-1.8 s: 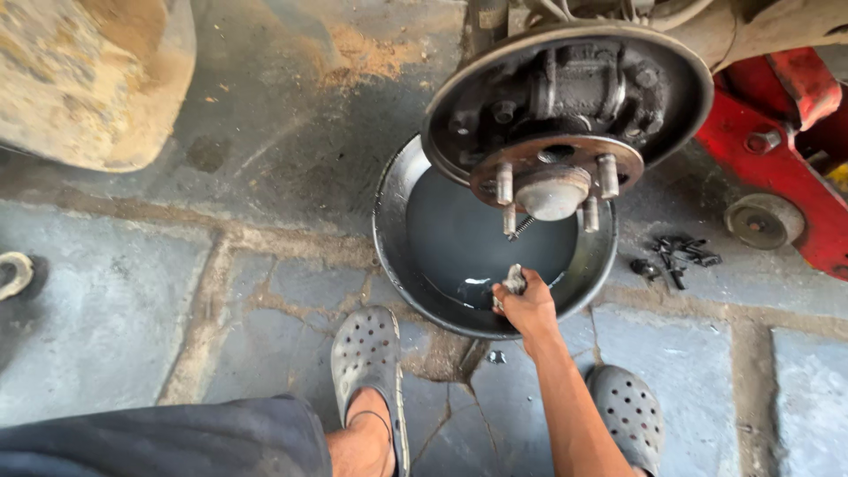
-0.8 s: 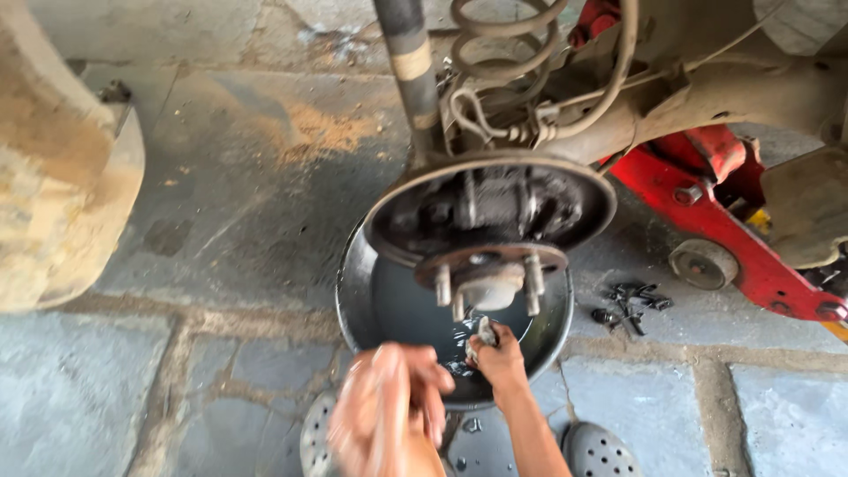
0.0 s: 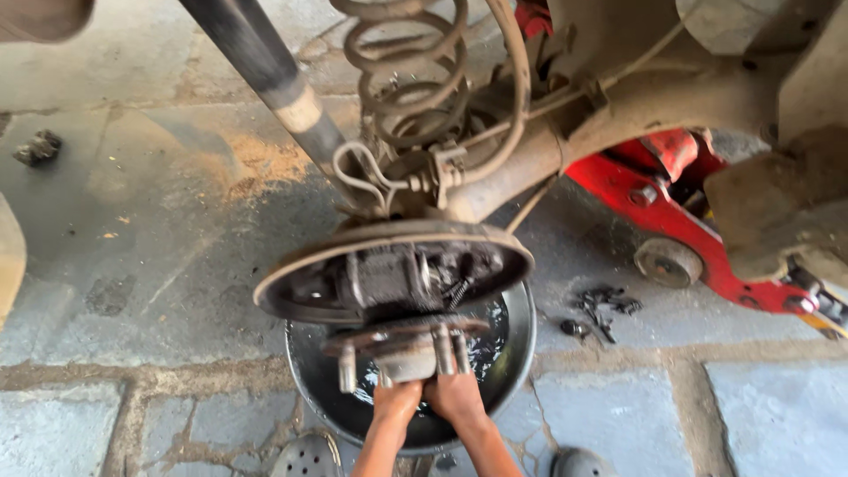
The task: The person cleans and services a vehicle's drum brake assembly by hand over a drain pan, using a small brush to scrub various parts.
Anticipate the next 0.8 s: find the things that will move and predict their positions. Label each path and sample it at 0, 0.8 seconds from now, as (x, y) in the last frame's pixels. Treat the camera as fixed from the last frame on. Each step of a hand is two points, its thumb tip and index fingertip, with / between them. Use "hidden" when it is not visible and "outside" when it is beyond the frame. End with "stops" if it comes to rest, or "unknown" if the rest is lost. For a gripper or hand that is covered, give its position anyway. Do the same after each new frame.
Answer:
left hand: (426, 365)/(406, 356) (396, 363)/(386, 359)
right hand: (431, 371)/(436, 330) (452, 378)/(442, 362)

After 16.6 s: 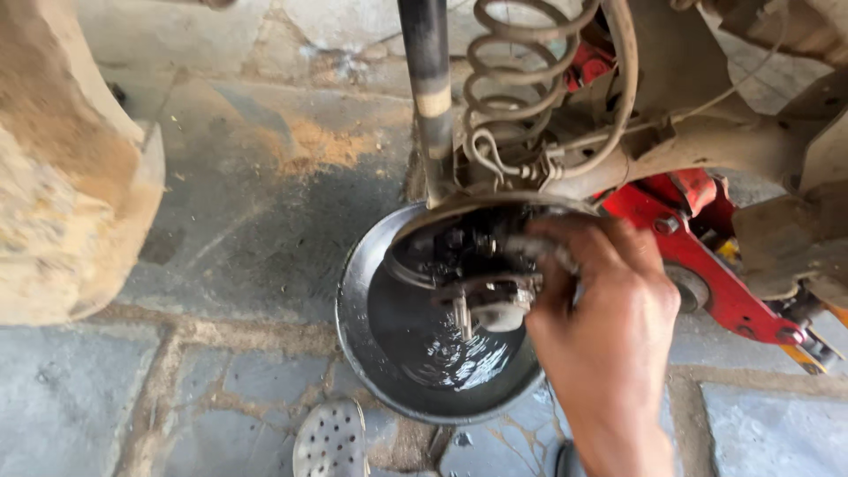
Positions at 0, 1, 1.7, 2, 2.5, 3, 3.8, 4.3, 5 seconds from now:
small grey cleaning rag: (533, 246) (524, 178) (481, 233) (590, 324) (558, 332) (535, 338) (483, 208) (504, 231) (507, 208)
left hand: outside/(418, 466) (562, 119)/(548, 106) (541, 128)/(526, 132) (555, 108)/(512, 143) (561, 103)/(517, 140) (551, 96)/(510, 144) (547, 85)/(508, 129) (555, 79)/(506, 128) (568, 70)/(519, 123)
right hand: (548, 255)/(531, 210) (504, 254)/(503, 196) (514, 293)/(489, 247) (593, 323)/(584, 299) (471, 352)/(466, 326) (547, 347)/(555, 323) (514, 251)/(501, 191) (546, 268)/(520, 215) (517, 228)/(510, 189)

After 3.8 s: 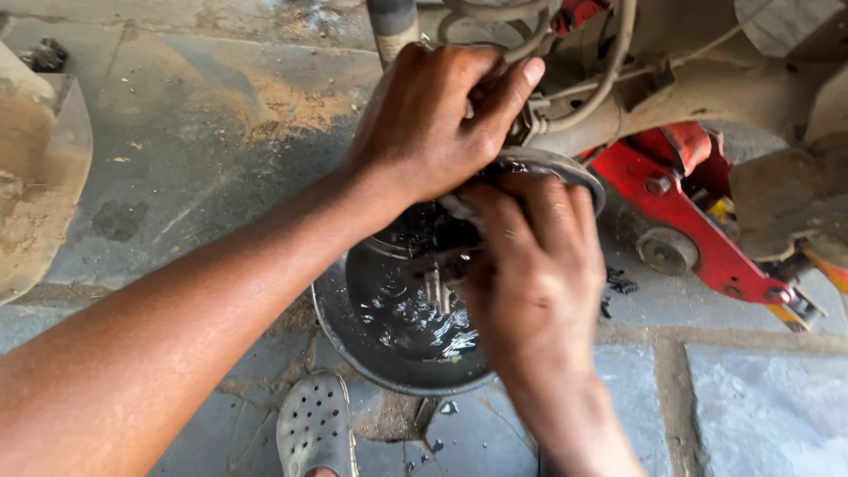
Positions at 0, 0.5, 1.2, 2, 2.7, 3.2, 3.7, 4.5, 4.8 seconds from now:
small grey cleaning rag: (460, 207) (485, 231) (486, 206) (546, 216) (544, 220) (542, 215) (513, 272) (486, 326) (587, 277)
left hand: (527, 65)/(487, 117) (535, 58)/(485, 116) (548, 48)/(498, 110) (542, 64)/(490, 120) (533, 85)/(495, 132) (548, 72)/(500, 124) (552, 71)/(505, 123) (533, 88)/(486, 137) (528, 88)/(467, 143)
right hand: (496, 252)/(478, 187) (532, 270)/(501, 213) (498, 227)/(489, 184) (554, 211)/(548, 197) (547, 260)/(535, 227) (544, 247)/(530, 212) (512, 319)/(515, 289) (505, 316)/(494, 299) (604, 293)/(620, 271)

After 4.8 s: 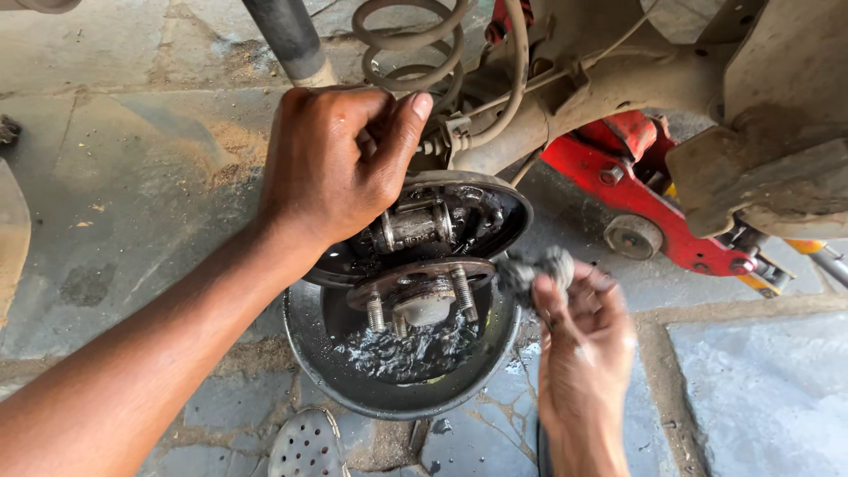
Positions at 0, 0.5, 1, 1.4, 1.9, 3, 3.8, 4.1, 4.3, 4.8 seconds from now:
small grey cleaning rag: (534, 273) (476, 217) (480, 220) (492, 203) (492, 223) (476, 217) (464, 199) (492, 230) (462, 221) (455, 211)
left hand: (422, 105)/(379, 163) (432, 100)/(378, 156) (434, 104)/(383, 161) (436, 100)/(392, 155) (430, 111)/(392, 164) (429, 106)/(404, 152) (428, 107)/(401, 151) (425, 113)/(393, 162) (433, 108)/(394, 159) (432, 103)/(400, 148)
right hand: (551, 287)/(565, 263) (512, 260)/(481, 233) (507, 258)/(485, 223) (511, 253)/(500, 229) (511, 257)/(502, 225) (496, 245)/(489, 223) (493, 232)/(473, 206) (514, 252)/(506, 232) (496, 252)/(498, 234) (493, 254)/(486, 226)

